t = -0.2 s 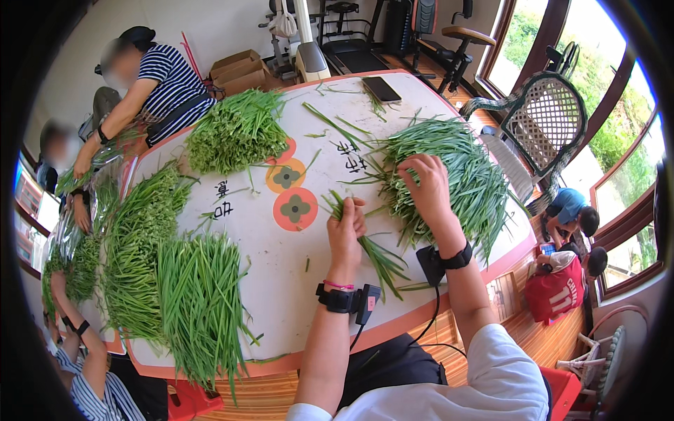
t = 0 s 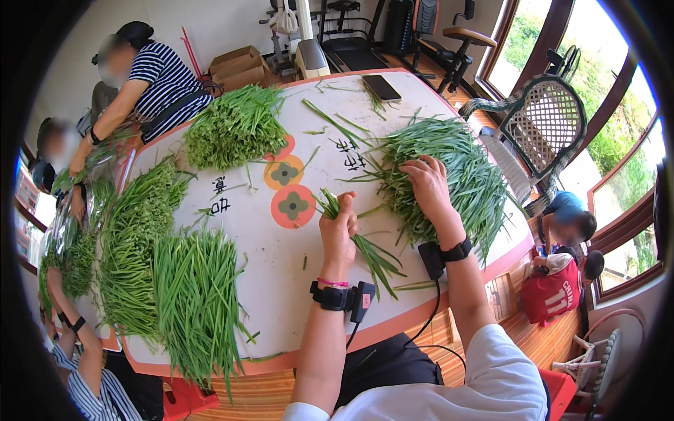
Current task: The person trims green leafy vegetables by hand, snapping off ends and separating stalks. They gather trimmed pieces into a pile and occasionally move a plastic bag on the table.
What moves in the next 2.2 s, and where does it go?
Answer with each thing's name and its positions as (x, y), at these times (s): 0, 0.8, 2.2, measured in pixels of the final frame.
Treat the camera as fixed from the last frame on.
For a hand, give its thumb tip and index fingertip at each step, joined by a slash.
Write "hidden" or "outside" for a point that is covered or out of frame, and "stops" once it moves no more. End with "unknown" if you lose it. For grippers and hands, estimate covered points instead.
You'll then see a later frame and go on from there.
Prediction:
left hand: (345, 194)/(353, 196) (353, 195)/(372, 193) (346, 194)/(361, 193)
right hand: (410, 176)/(405, 167) (369, 201)/(366, 192) (373, 194)/(375, 189)

